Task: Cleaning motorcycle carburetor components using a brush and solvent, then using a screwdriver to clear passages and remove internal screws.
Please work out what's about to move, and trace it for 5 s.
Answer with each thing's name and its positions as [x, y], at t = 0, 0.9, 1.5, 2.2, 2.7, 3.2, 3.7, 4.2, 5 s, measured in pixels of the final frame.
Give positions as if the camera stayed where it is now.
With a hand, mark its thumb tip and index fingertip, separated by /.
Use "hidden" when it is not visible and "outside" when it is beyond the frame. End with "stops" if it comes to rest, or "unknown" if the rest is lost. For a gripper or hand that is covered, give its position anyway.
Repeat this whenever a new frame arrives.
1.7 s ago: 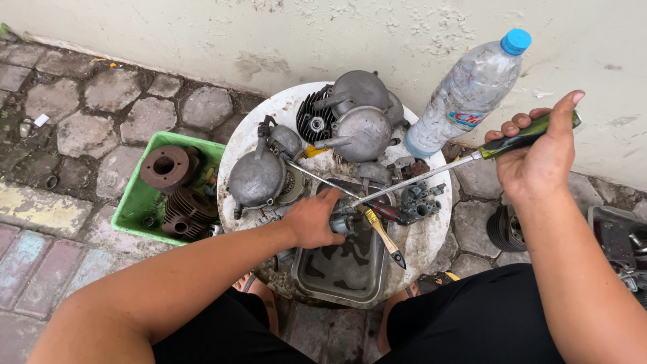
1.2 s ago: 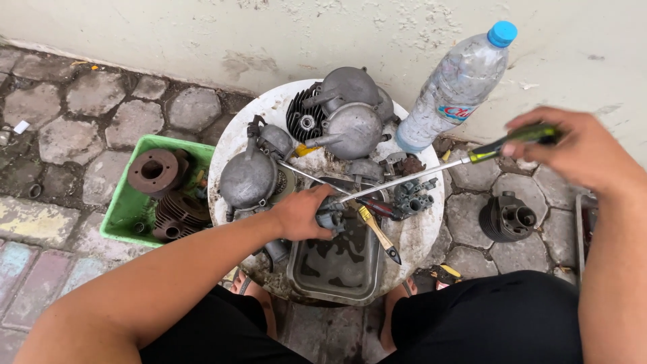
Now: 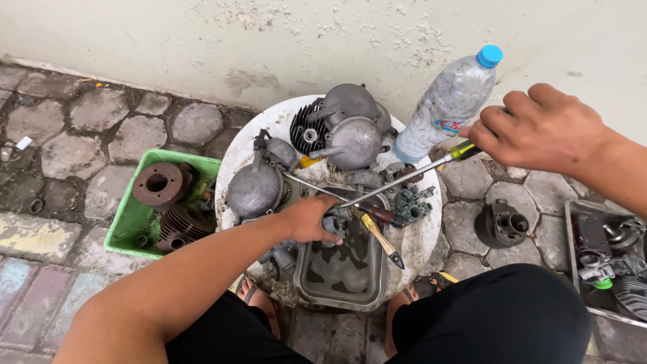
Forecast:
long screwdriver with green and black handle: [446, 160] [455, 161] [453, 165] [461, 169] stops
right hand: [481, 116]/[499, 126] [503, 120]/[508, 142] [471, 139]/[507, 149] [474, 147]/[513, 153] [471, 146]/[518, 155] [471, 146]/[515, 156] [473, 151]/[519, 160] [473, 150]/[516, 158] [471, 149]/[513, 158]

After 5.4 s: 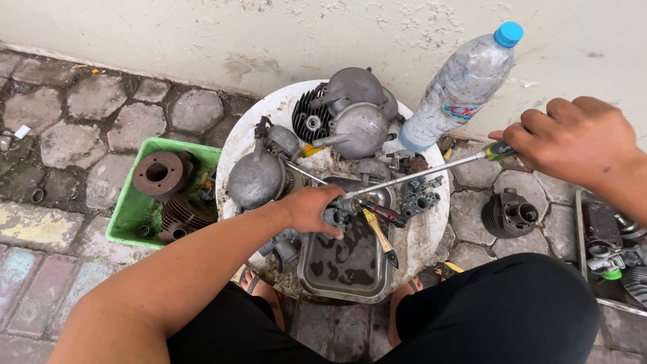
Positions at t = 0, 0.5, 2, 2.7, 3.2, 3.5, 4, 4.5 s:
long screwdriver with green and black handle: [477, 157] [473, 159] [471, 161] [465, 152] [465, 154] [468, 161] stops
right hand: [492, 135]/[543, 146] [489, 136]/[537, 146] [489, 139]/[531, 148] [500, 157]/[510, 128] [532, 128]/[517, 126] [511, 172]/[524, 165] [517, 128]/[515, 136] [502, 178]/[509, 161]

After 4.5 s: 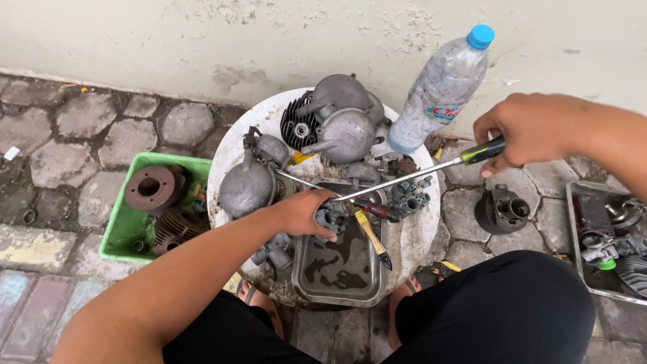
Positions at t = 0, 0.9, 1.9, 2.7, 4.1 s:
long screwdriver with green and black handle: [448, 164] [444, 155] [446, 151] [446, 157] [445, 156]
right hand: [482, 176]/[488, 159] [488, 165]/[495, 162] [494, 137]/[505, 135] [500, 122]/[496, 126] [491, 152]/[504, 146]

